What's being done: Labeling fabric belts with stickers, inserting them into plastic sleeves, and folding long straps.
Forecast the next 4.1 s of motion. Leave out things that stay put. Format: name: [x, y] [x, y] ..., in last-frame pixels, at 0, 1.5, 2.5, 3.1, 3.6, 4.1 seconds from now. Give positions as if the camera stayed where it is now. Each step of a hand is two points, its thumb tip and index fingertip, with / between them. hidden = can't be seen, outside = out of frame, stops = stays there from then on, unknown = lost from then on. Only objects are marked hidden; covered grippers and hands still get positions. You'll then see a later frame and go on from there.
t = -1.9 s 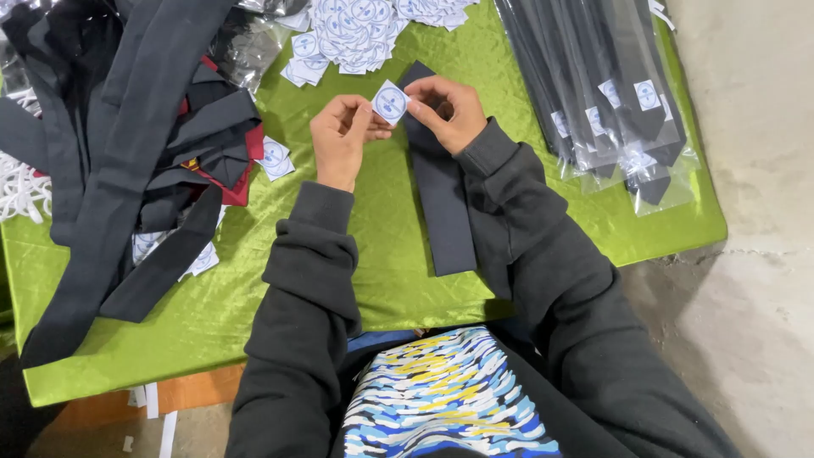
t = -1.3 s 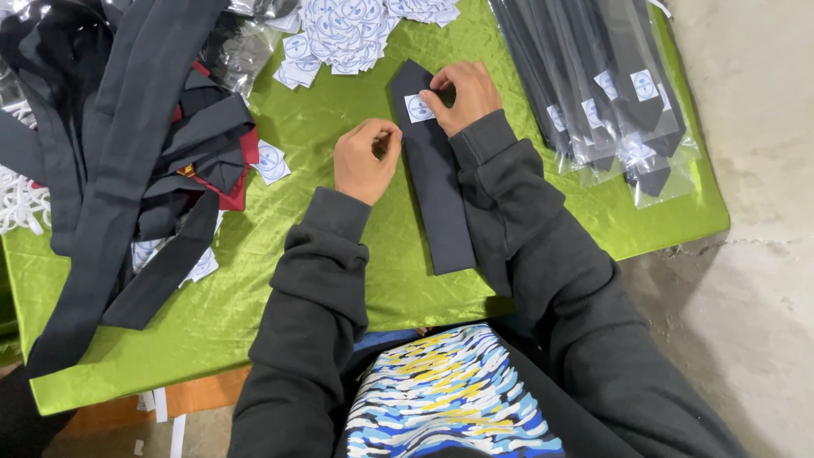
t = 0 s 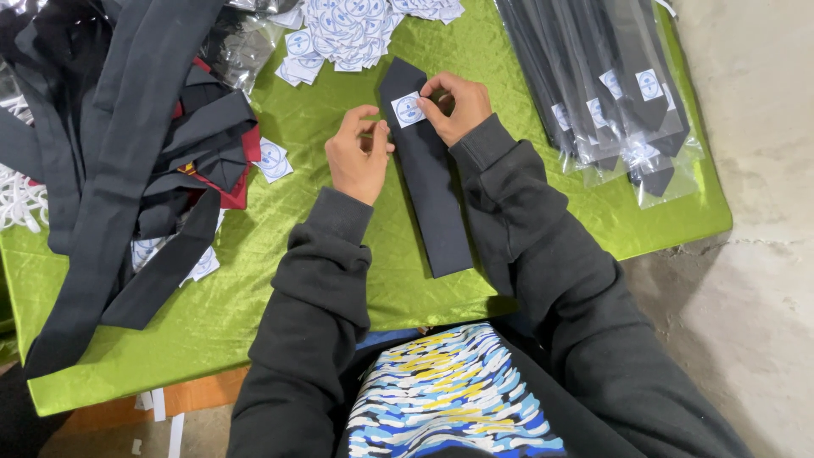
clear plastic sleeve: hidden hidden hidden [374, 16] [353, 18] [367, 17]
left hand: [382, 123]/[379, 113] [358, 108]/[365, 106] [373, 69]/[328, 29] [368, 78]/[370, 59] [358, 64]/[361, 64] [373, 64]/[348, 49]
right hand: [418, 98]/[423, 97] outside unknown

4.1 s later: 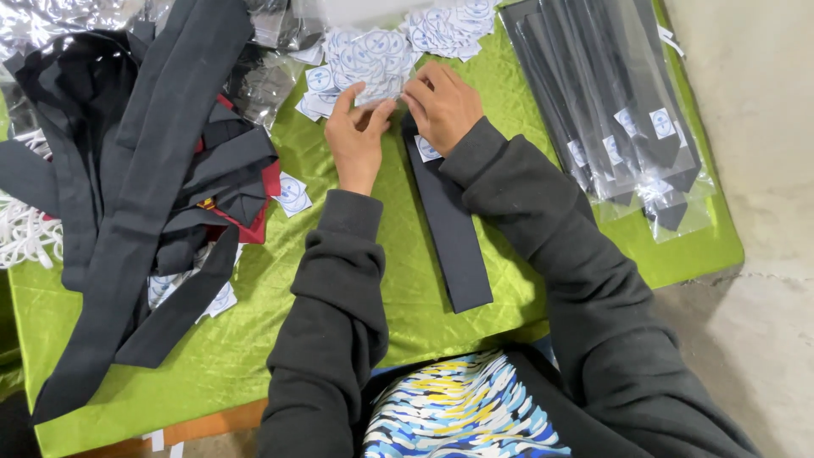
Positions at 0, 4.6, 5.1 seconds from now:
left hand: [390, 102]/[365, 86] [382, 117]/[379, 122] [382, 117]/[379, 122]

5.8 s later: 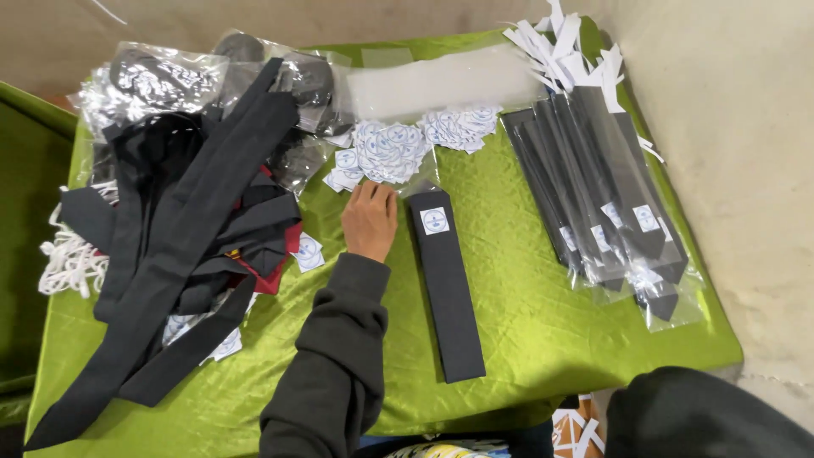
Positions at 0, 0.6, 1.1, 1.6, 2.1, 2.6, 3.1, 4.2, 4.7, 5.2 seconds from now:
white square logo sticker: [434, 220] [434, 220] [426, 228] [431, 225] [424, 235] [432, 214] [432, 218] [415, 212] [415, 200] [404, 198]
folded dark necktie: [446, 282] [446, 282] [445, 285] [446, 282] [447, 296] [440, 272] [438, 279] [430, 268] [429, 256] [423, 251]
clear plastic sleeve: [402, 132] [404, 134] [404, 137] [402, 137] [412, 151] [412, 144] [405, 141] [397, 151] [399, 152] [392, 152]
left hand: [391, 195]/[389, 200] [394, 195]/[392, 199] [395, 192]/[392, 197] [385, 187]/[386, 189] [390, 188]/[388, 186] [402, 198]/[403, 192] [403, 206]/[405, 185] [413, 195]/[400, 173] [405, 193]/[394, 173] [405, 190]/[389, 172]
right hand: [790, 432]/[803, 455] [465, 194]/[464, 187] [431, 218]/[439, 197] [432, 215]/[443, 178] [424, 224]/[434, 209] [433, 202]/[454, 175] [425, 208]/[432, 181] [429, 211]/[444, 172] [432, 208]/[447, 180] [428, 215]/[449, 214]

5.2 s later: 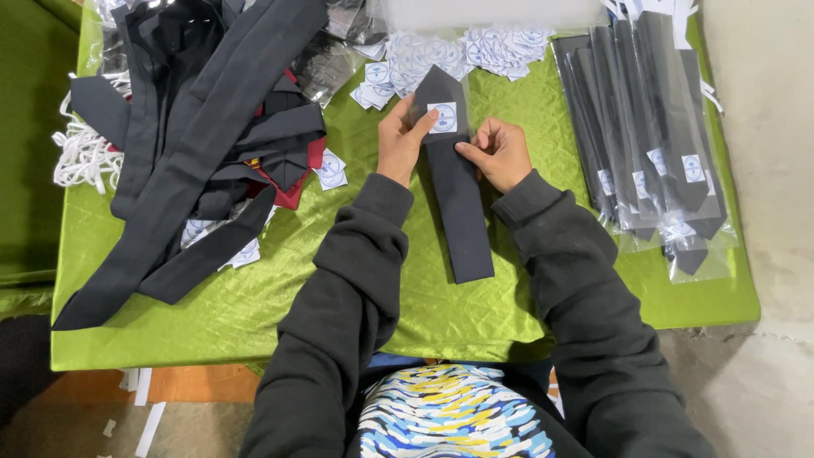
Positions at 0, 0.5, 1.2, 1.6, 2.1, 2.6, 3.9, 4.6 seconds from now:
white square logo sticker: [441, 117] [437, 103] [422, 87] [424, 72] [417, 57] [412, 35] [452, 145] [461, 141]
folded dark necktie: [455, 177] [451, 161] [442, 150] [440, 140] [438, 123] [432, 94] [414, 198] [424, 195]
clear plastic sleeve: [430, 66] [430, 61] [420, 66] [419, 59] [418, 59] [421, 62] [424, 181] [428, 188]
left hand: [441, 110]/[425, 89] [443, 113]/[429, 94] [435, 107]/[428, 97] [436, 108]/[427, 92] [430, 113]/[421, 95] [439, 116]/[424, 97] [364, 263]/[328, 212] [372, 261]/[354, 222]
right hand: [459, 143]/[482, 143] [454, 154]/[478, 155] [455, 185]/[471, 170] [454, 187]/[470, 171] [460, 187]/[476, 168] [457, 180]/[478, 165] [486, 125]/[496, 134] [481, 134]/[488, 145]

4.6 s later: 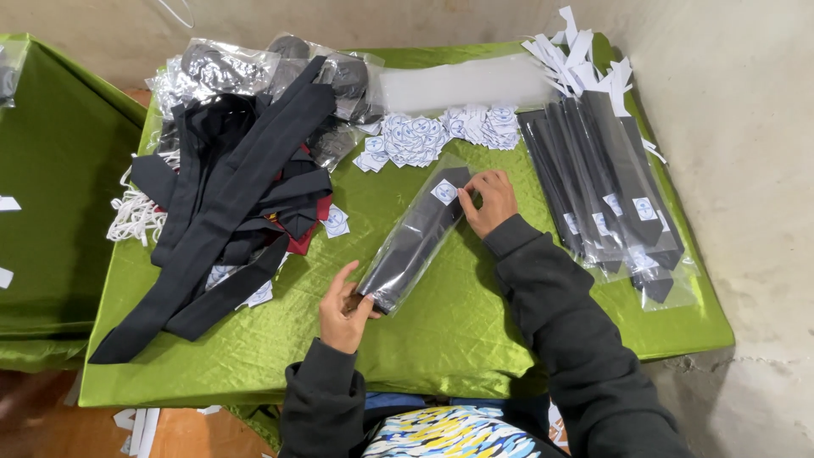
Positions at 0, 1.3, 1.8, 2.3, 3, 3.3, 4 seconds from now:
white square logo sticker: [444, 192] [439, 193] hidden hidden [442, 175] [441, 190] [452, 192]
folded dark necktie: [415, 238] [413, 236] [414, 218] [426, 228] [415, 220] [419, 233] [423, 235]
clear plastic sleeve: [418, 232] [415, 228] [419, 209] [428, 222] [416, 213] [422, 225] [422, 229]
left hand: [370, 296]/[354, 262] [402, 300]/[388, 273] [363, 281]/[375, 262] [393, 288]/[414, 281] [394, 294]/[367, 265] [380, 295]/[378, 271] [385, 305]/[378, 283]
right hand: [462, 186]/[468, 195] [443, 190]/[438, 169] [424, 248]/[418, 223] [453, 263]/[427, 245] [410, 248]/[402, 221] [396, 279]/[385, 254] [458, 199]/[459, 179]

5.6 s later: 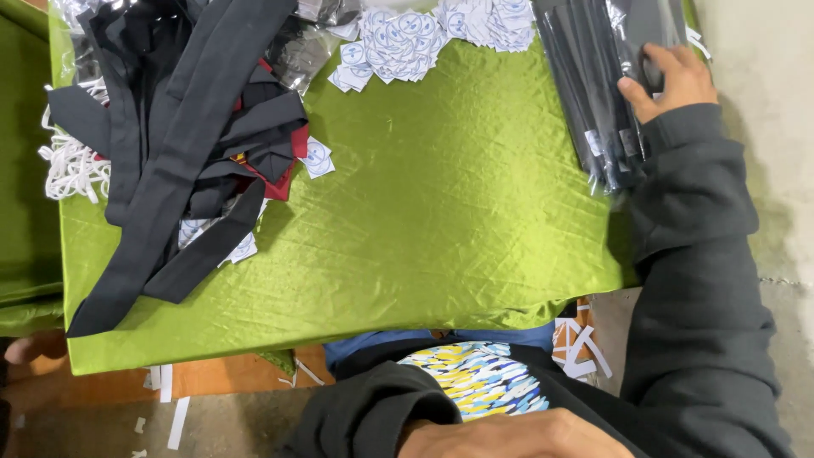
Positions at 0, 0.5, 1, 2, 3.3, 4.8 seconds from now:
folded dark necktie: [642, 51] [614, 48] [626, 55] stops
clear plastic sleeve: [642, 53] [613, 52] [628, 61] stops
long unfolded dark necktie: [172, 159] [172, 159] [172, 159] [160, 163] [250, 235] [272, 220]
right hand: [629, 81]/[656, 41] [580, 121]/[617, 79] [591, 104]/[616, 79] [436, 138]/[435, 102] [411, 195]/[401, 174] [503, 91]/[467, 97]

